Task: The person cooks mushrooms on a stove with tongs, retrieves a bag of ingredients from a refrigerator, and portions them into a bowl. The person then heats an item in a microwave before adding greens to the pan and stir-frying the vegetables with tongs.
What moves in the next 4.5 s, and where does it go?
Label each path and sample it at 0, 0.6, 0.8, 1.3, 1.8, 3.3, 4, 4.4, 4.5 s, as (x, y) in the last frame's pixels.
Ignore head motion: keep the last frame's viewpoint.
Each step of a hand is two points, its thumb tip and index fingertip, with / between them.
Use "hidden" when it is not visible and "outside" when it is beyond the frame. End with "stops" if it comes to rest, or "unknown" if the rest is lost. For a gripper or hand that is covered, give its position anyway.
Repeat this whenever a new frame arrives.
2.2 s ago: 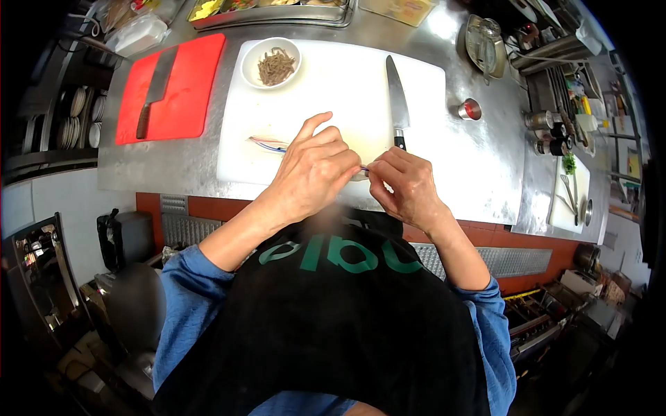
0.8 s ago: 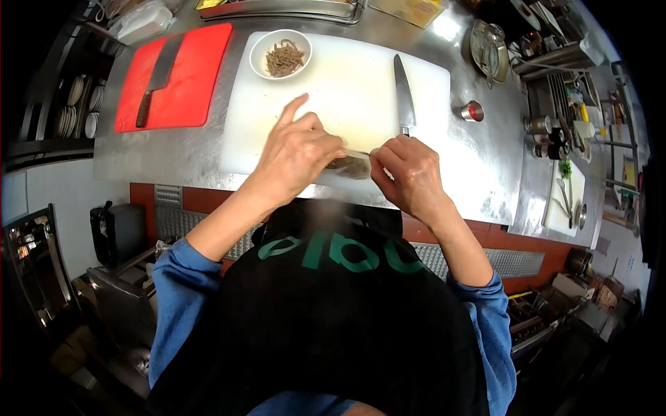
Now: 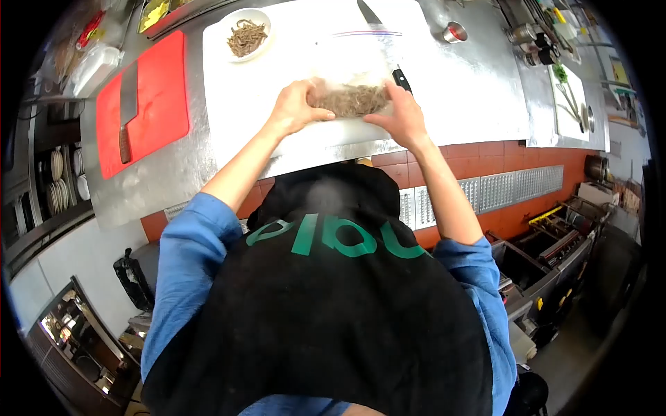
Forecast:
zip bag of shredded meat: (352, 83) (334, 78) (334, 91) (330, 147) (339, 227) hidden hidden hidden hidden
small white bowl of shredded meat: (245, 35) (245, 35) (245, 35) (245, 35) (245, 35) (245, 35) (237, 40) (263, 49) (269, 51)
stainless steel refrigerator door: hidden hidden hidden hidden (429, 156) (481, 185) hidden hidden hidden
left hand: (329, 115)/(318, 92) (316, 88)/(318, 84) (309, 83)/(312, 83) (308, 131)/(315, 131) (325, 232)/(323, 231) (352, 228)/(346, 224) (231, 58)/(224, 61) (253, 76)/(241, 73) (262, 80)/(247, 79)
right hand: (374, 108)/(385, 85) (360, 89)/(362, 87) (366, 108)/(367, 97) (413, 166)/(417, 155) (374, 165)/(378, 150) (446, 168)/(456, 163) (402, 231)/(388, 214) (572, 66)/(567, 57) unknown

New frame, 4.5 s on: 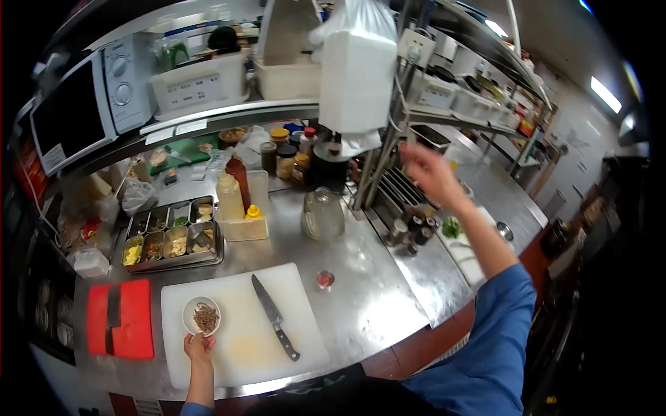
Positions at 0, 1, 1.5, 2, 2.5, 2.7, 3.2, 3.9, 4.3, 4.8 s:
small white bowl of shredded meat: (202, 316) (212, 320) (212, 320) (212, 320) (212, 320) (212, 320) (212, 320) (212, 320) (170, 308) (114, 308)
thin clear plastic bag: hidden (318, 32) (313, 30) (247, 80) (309, 296) (291, 334) (219, 334) (216, 321) (177, 309) (121, 309)
microwave door with black window: (73, 114) (73, 114) (73, 114) (73, 114) (73, 114) (73, 114) (73, 114) (73, 114) (73, 114) (68, 141)
left hand: (201, 334)/(193, 331) (205, 350)/(202, 347) (201, 350)/(199, 347) (186, 318)/(184, 311) (293, 320)/(285, 310) (268, 324)/(274, 329) (193, 326)/(191, 326) (199, 324)/(201, 323) (163, 324)/(163, 311) (104, 315)/(111, 304)
right hand: (405, 167)/(396, 151) (324, 24)/(321, 24) outside (245, 145)/(242, 136) (307, 316)/(302, 278) (299, 314)/(294, 311) (227, 308)/(231, 310) (231, 312)/(233, 312) (191, 301)/(195, 293) (93, 137)/(112, 125)

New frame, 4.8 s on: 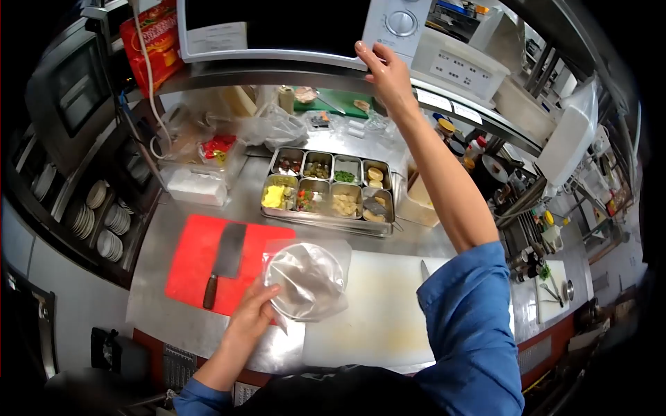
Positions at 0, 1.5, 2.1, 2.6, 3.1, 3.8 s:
microwave door with black window: (276, 25) (303, 70) (280, 1) stops
left hand: (276, 287)/(277, 267) (155, 204)/(162, 191) (302, 231)/(301, 163) (217, 303)/(202, 273) (218, 321)/(208, 299) (275, 349)/(279, 323)
right hand: (360, 48)/(371, 48) (290, 1)/(302, 10) (413, 19)/(420, 32) (399, 18)/(408, 36) (403, 13)/(414, 31) (373, 309)/(378, 307)

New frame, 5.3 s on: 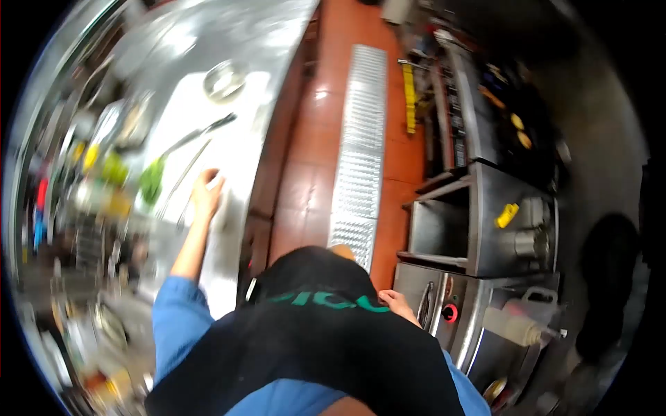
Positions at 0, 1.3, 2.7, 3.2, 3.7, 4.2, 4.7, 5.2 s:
bunch of leafy greens: (152, 181) (155, 172) (515, 73) (507, 87) (506, 81) stops
long metal tongs: (185, 182) (185, 182) (185, 182) (185, 182) (312, 137) (468, 111) (513, 62) (521, 83)
left hand: (224, 177)/(218, 172) (159, 177)/(150, 178) (509, 69)/(513, 70) (518, 90)/(525, 92) (497, 32)/(499, 33) (453, 40)/(446, 44) (419, 32)/(417, 36) (417, 38)/(416, 42)
right hand: (379, 293)/(376, 295) (289, 92)/(280, 91) (437, 91)/(434, 97) (294, 57)/(288, 59) (198, 188)/(180, 193) (432, 97)/(437, 110) (516, 75)/(523, 71) (522, 96)/(525, 95)

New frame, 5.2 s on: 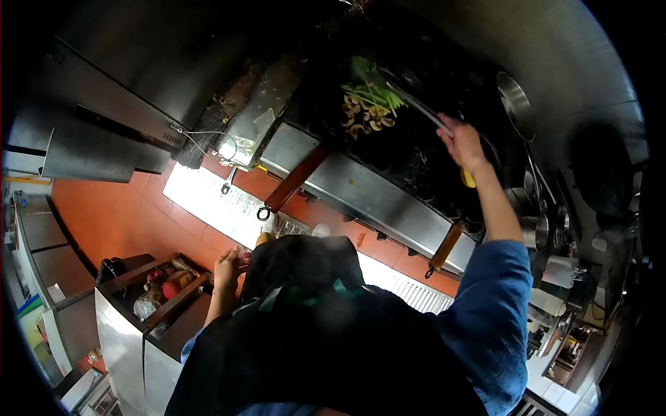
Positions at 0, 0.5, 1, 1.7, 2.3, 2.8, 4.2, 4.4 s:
bunch of leafy greens: (375, 87) (361, 114) (386, 104) (360, 117) (367, 110) stops
long metal tongs: (418, 105) (412, 141) (418, 133) (397, 151) (402, 136) (405, 140) (413, 141) (405, 103)
sliced mushrooms: (365, 115) (358, 132) (370, 129) (350, 125) (359, 127) (354, 125) (368, 131) (368, 130)
left hand: (233, 247)/(240, 249) (232, 227)/(237, 227) (228, 228)/(232, 229) (339, 215)/(344, 223) (322, 215)/(326, 218) (226, 224)/(233, 226) (243, 225)/(248, 226) (242, 225)/(248, 225)
right hand: (440, 133)/(438, 116) (434, 172)/(438, 152) (433, 169)/(438, 155) (418, 187)/(426, 167) (412, 169)/(422, 150) (420, 170)/(428, 155) (420, 170)/(426, 152) (418, 126)/(420, 104)

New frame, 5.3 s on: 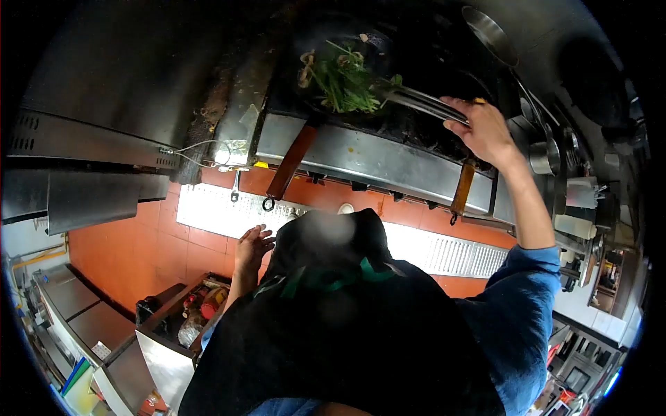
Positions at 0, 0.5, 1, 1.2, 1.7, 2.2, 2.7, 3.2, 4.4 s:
bunch of leafy greens: (347, 81) (355, 69) (352, 64) (347, 65) (359, 65) (350, 66) (342, 65) (342, 76) (365, 75)
long metal tongs: (421, 102) (411, 86) (394, 108) (371, 75) (432, 81) (412, 71) (382, 92) (381, 84) (412, 81)
sliced mushrooms: (325, 71) (341, 88) (333, 81) (334, 80) (337, 75) (345, 70) (343, 82) hidden (355, 92)
right hand: (449, 121)/(444, 98) (446, 83)/(428, 65) (430, 104)/(416, 84) (408, 91)/(403, 72) (454, 94)/(456, 86) (435, 93)/(437, 78) (404, 106)/(401, 90) (401, 96)/(399, 78) (439, 105)/(436, 83)

